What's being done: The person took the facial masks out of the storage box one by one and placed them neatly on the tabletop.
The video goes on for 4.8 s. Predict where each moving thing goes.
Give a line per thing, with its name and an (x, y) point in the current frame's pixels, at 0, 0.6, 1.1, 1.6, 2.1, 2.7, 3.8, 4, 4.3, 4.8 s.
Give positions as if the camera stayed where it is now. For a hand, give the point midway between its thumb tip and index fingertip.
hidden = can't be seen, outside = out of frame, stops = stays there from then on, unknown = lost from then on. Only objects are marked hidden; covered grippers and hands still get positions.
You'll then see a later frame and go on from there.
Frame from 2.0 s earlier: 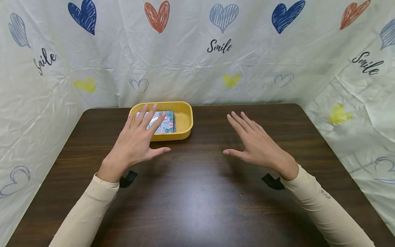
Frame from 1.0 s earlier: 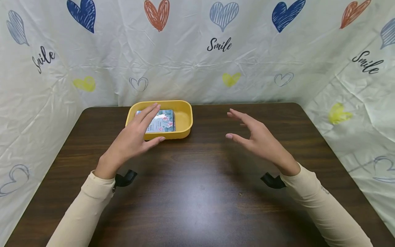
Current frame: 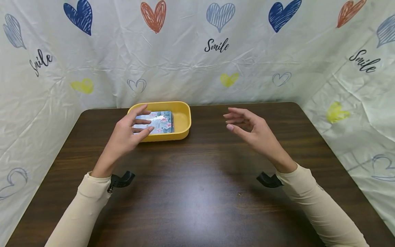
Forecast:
left hand: (155, 117) (150, 114) (140, 111) (129, 111) (124, 118) (128, 121) stops
right hand: (233, 119) (232, 118) (227, 117) (219, 116) (211, 113) (204, 110) (187, 104) (184, 103) (180, 103) (175, 105)

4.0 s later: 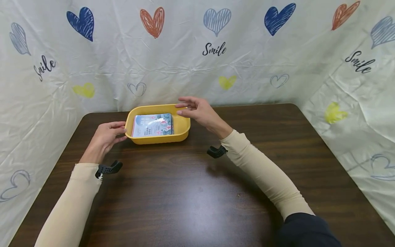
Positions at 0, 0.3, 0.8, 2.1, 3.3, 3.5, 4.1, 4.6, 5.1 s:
blue floral facial mask packet: (154, 125) (154, 125) (154, 125) (154, 125) (150, 124) (149, 123) (151, 121) (156, 118) (161, 116)
right hand: (182, 106) (179, 106) (173, 107) (165, 115) (165, 120) (163, 121) (166, 117) (171, 113) (177, 110)

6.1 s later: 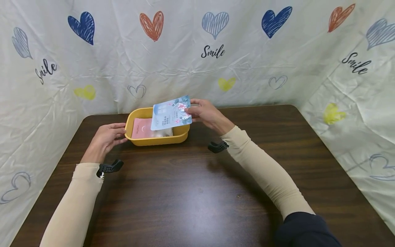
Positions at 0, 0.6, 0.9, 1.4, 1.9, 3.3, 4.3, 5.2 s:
blue floral facial mask packet: (172, 113) (181, 113) (185, 112) (191, 113) (196, 113) (208, 122) (205, 125) (206, 128)
right hand: (189, 106) (199, 105) (203, 106) (209, 106) (216, 106) (227, 113) (226, 118) (232, 117)

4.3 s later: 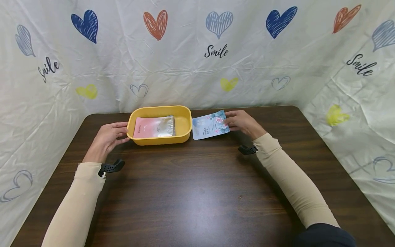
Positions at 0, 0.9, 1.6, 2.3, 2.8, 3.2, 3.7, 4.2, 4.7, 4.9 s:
right hand: (228, 118) (234, 117) (228, 116) (216, 113) (206, 110) (197, 108) (188, 109) (181, 109) (175, 112) (173, 114)

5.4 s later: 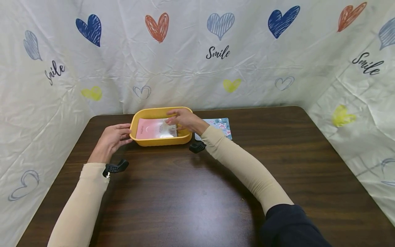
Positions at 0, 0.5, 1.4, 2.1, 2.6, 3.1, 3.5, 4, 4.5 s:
pink and silver facial mask packet: (157, 128) (156, 128) (156, 127) (155, 126) (155, 125) (158, 120) (165, 117) (175, 116) (184, 115)
right hand: (172, 118) (175, 116) (177, 117) (173, 121) (172, 121) (177, 115) (186, 113) (196, 111) (205, 110)

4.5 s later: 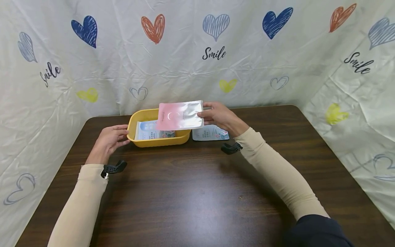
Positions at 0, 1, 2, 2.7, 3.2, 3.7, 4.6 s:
pink and silver facial mask packet: (181, 115) (200, 114) (222, 118) (233, 121) (239, 122) (244, 123) (251, 124)
right hand: (202, 110) (223, 110) (244, 115) (255, 118) (260, 118) (266, 118) (274, 117)

